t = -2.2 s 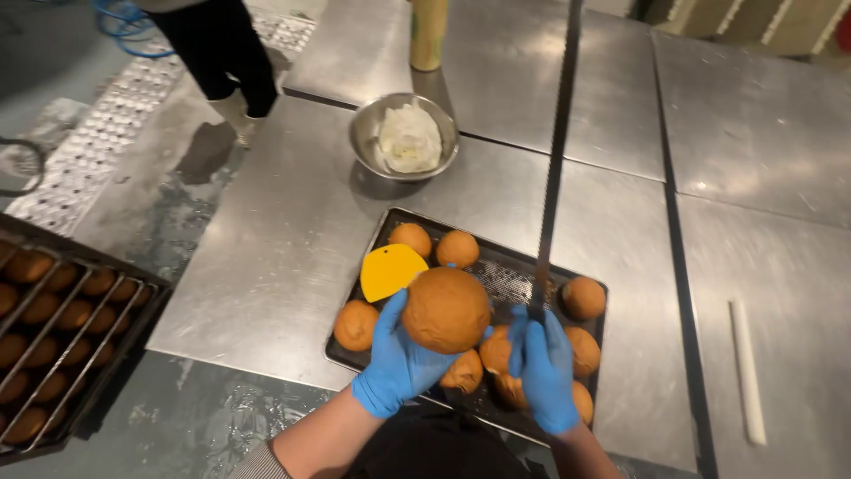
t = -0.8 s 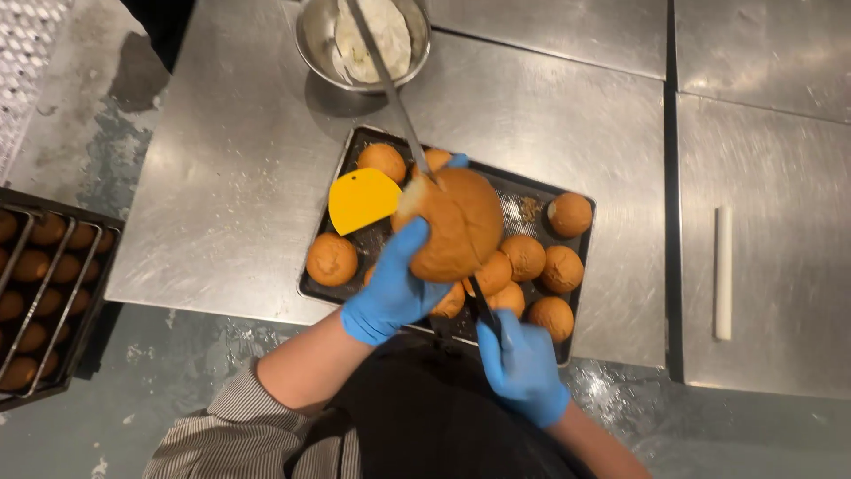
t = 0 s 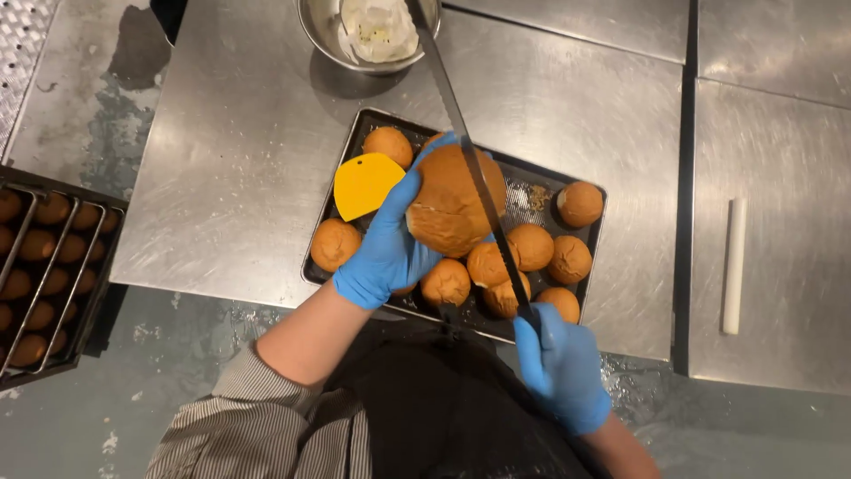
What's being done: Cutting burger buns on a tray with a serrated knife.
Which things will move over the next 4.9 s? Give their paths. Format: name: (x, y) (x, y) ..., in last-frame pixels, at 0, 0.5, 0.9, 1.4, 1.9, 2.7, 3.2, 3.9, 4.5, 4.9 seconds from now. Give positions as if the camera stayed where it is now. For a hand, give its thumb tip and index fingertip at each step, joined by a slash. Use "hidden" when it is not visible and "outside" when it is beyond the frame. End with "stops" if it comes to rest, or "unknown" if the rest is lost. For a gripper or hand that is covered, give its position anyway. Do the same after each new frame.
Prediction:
long serrated knife: (468, 153) (461, 164) (432, 153) (444, 199) (479, 166) (493, 164) (551, 222) (731, 289) (698, 241) (651, 225)
round burger bun: (455, 200) (470, 211) (465, 212) (443, 198) (471, 196) (503, 215) (503, 182) (498, 198) stops
left hand: (405, 176)/(453, 163) (427, 186)/(458, 166) (417, 187)/(462, 173) (399, 172)/(449, 158) (439, 176)/(470, 148) (471, 197)/(504, 191) (482, 159)/(504, 161) (559, 247)/(583, 201) (580, 225)/(560, 213) (591, 239)/(568, 215)
right hand: (517, 321)/(520, 316) (502, 318)/(509, 313) (492, 318)/(500, 306) (537, 345)/(547, 342) (512, 323)/(515, 320) (507, 328)/(515, 329) (547, 329)/(549, 330) (639, 407)/(630, 410) (625, 317)/(622, 319) (578, 280)/(586, 281)

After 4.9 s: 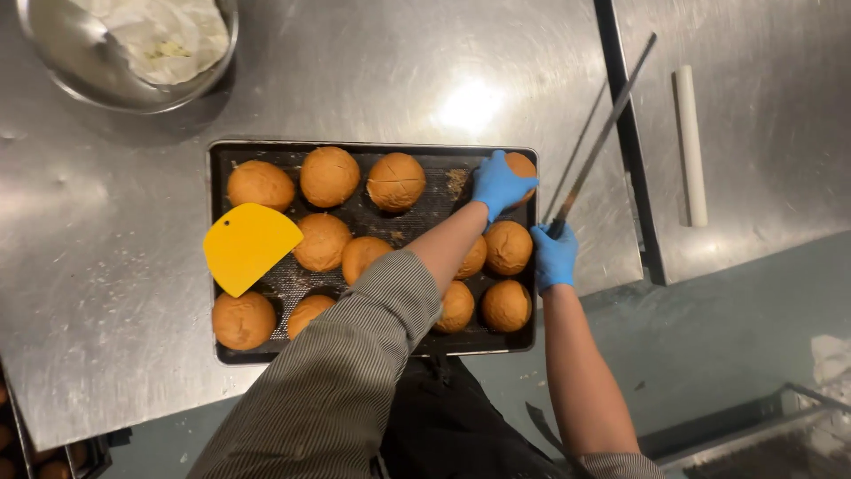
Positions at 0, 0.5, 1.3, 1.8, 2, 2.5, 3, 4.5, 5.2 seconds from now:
long serrated knife: (600, 140) (600, 144) (306, 296) (304, 305) (316, 287) (282, 270) (280, 304) (314, 296) (284, 317)
round burger bun: (516, 177) (497, 195) (214, 381) (222, 394) (231, 402) (213, 420) (199, 405) (237, 396) (273, 412)
left hand: (535, 179)/(505, 155) (471, 180)/(492, 172) (213, 332)/(272, 278) (235, 338)/(290, 292) (260, 338)/(303, 293) (221, 351)/(277, 294) (180, 345)/(249, 312) (230, 341)/(269, 300) (240, 374)/(294, 332)
right hand: (534, 226)/(542, 225) (539, 231)/(545, 231) (378, 419)/(379, 410) (382, 446)/(387, 434) (382, 432)/(388, 421) (365, 419)/(375, 410) (392, 441)/(404, 436) (395, 435)/(405, 430) (395, 452)/(410, 447)

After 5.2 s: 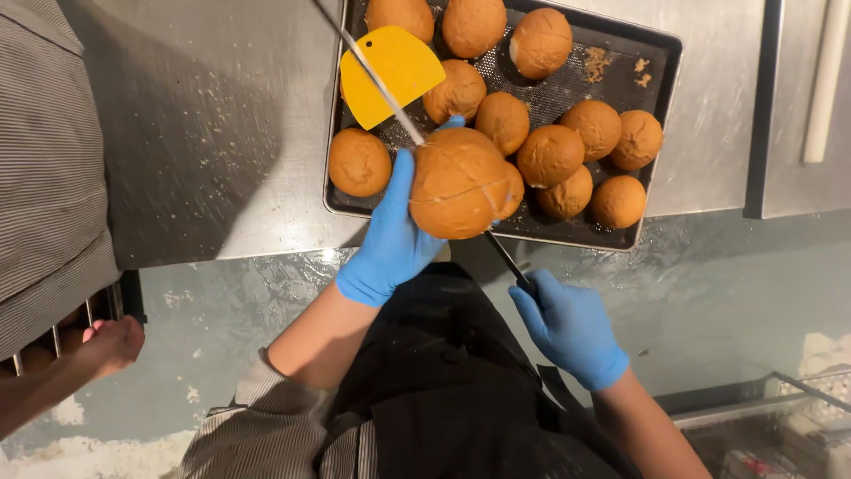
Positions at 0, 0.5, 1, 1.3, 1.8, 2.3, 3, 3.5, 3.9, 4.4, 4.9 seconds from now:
long serrated knife: (415, 136) (508, 148) (498, 148) (463, 150) (467, 139) (523, 89) (763, 68) (639, 15) outside (445, 70) (474, 100)
round burger bun: (459, 182) (456, 180) (470, 171) (452, 146) (462, 152) (544, 145) (590, 52) stops
round burger bun: (592, 128) (592, 128) (592, 128) (592, 128) (592, 128) (592, 128) (592, 128) (602, 104) (543, 122) (468, 124) (521, 163)
left hand: (404, 153)/(456, 129) (402, 150)/(449, 120) (421, 152)/(454, 113) (403, 136)/(450, 112) (413, 132)/(454, 107) (502, 126)/(536, 114) (601, 117)/(558, 68) (627, 136)/(599, 61) (509, 75)/(556, 51) (436, 130)/(474, 68) (488, 169)/(523, 95)
right hand: (514, 293)/(529, 291) (542, 317)/(536, 310) (522, 304)/(523, 298) (519, 317)/(523, 309) (513, 307)/(520, 301) (545, 277)/(554, 272) (693, 175)/(688, 179) (618, 92)/(601, 91) (596, 99)/(592, 94) (528, 231)/(537, 229) (523, 250)/(538, 247)

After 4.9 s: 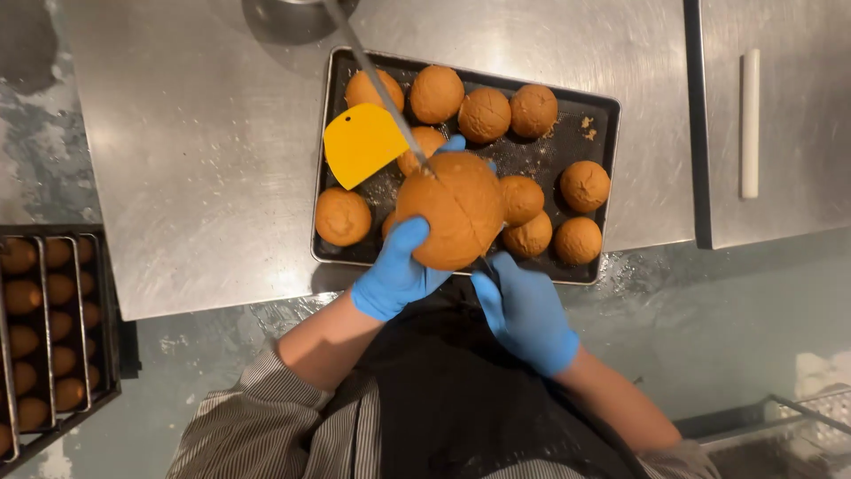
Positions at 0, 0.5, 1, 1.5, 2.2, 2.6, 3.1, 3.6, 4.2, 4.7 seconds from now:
long serrated knife: (420, 157) (375, 139) (411, 137) (426, 145) (447, 197) (450, 126) (446, 125) (455, 62) (562, 157) (553, 116)
round burger bun: (451, 210) (424, 188) (422, 183) (451, 199) (388, 171) (451, 176) (465, 150) (546, 164) (473, 158) (472, 128)
left hand: (412, 219)/(450, 153) (350, 171)/(426, 147) (367, 160)/(419, 121) (395, 179)/(437, 145) (324, 136)/(401, 105) (393, 150)/(422, 104) (396, 139)/(434, 100) (435, 150)/(472, 139) (436, 124)/(440, 123) (464, 148)/(461, 98)
right hand: (476, 285)/(490, 281) (504, 293)/(515, 284) (519, 301)/(528, 297) (497, 297)/(509, 295) (534, 308)/(546, 300) (500, 290)/(503, 283) (500, 298)/(507, 295) (496, 294)/(503, 290) (549, 292)/(546, 298) unknown

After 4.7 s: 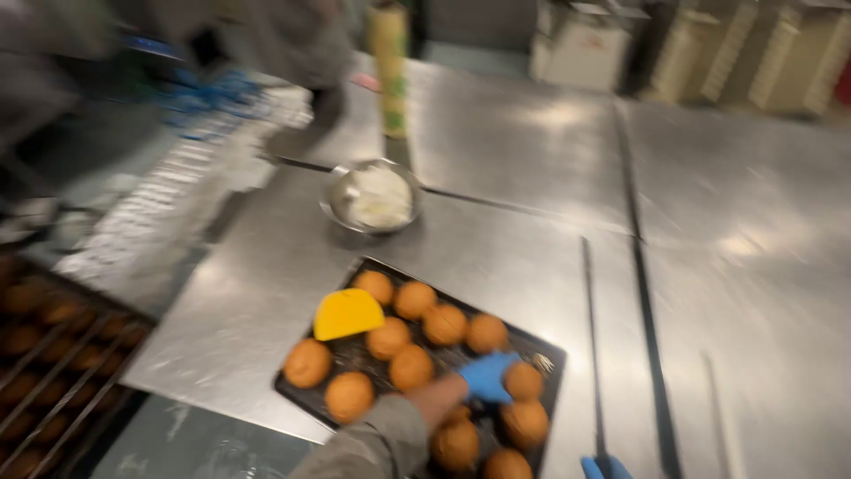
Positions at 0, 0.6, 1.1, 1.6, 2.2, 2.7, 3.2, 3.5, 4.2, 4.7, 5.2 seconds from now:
long serrated knife: (597, 397) (592, 367) (646, 395) (557, 387) (670, 456) (631, 420) (467, 370) (472, 372) (457, 365) (450, 394) (460, 375)
round burger bun: (523, 381) (532, 388) (555, 376) stops
round burger bun: (554, 443) (554, 443) (461, 455) (481, 426) (548, 469) stops
round burger bun: (412, 367) (412, 367) (412, 367) (412, 367) (455, 399) (428, 351) (432, 368) (441, 381) (440, 384) (423, 368) (433, 369)
left hand: (516, 405)/(519, 363) (519, 394)/(522, 380) (476, 473)/(478, 424) outside/(500, 427) (465, 438)/(466, 396) (399, 337)/(441, 333) (422, 366)/(459, 356) (430, 380)/(465, 377) (430, 389)/(468, 381) (406, 354)/(453, 357) (415, 365)/(448, 349)

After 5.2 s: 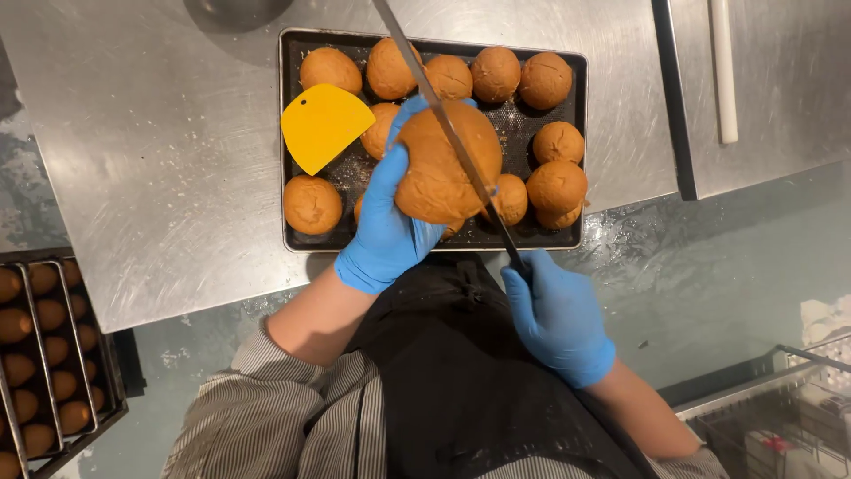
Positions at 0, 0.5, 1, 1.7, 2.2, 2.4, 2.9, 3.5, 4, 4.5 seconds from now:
long serrated knife: (449, 133) (437, 120) (488, 133) (468, 133) (481, 125) (459, 112) (627, 123) (626, 68) (460, 75) (420, 133)
round burger bun: (556, 186) (556, 186) (556, 186) (556, 186) (556, 186) (556, 186) (556, 186) (519, 177) (461, 125) (441, 143)
round burger bun: (447, 162) (440, 156) (420, 155) (463, 142) (510, 160) (497, 130) (483, 116) (507, 118) stops
left hand: (396, 154)/(429, 107) (390, 150)/(439, 117) (378, 145)/(440, 109) (409, 130)/(454, 102) (451, 145)/(490, 119) (438, 121)/(478, 96) (462, 110)/(460, 104) (482, 148)/(496, 140) (385, 122)/(453, 82) (379, 150)/(436, 117)
right hand: (507, 278)/(520, 275) (511, 290)/(518, 287) (551, 300)/(556, 292) (517, 293)/(522, 289) (512, 269)/(521, 268) (515, 276)/(525, 276) (587, 188)/(588, 196) (532, 176)/(542, 182) (529, 241)/(535, 224) (506, 274)/(517, 267)

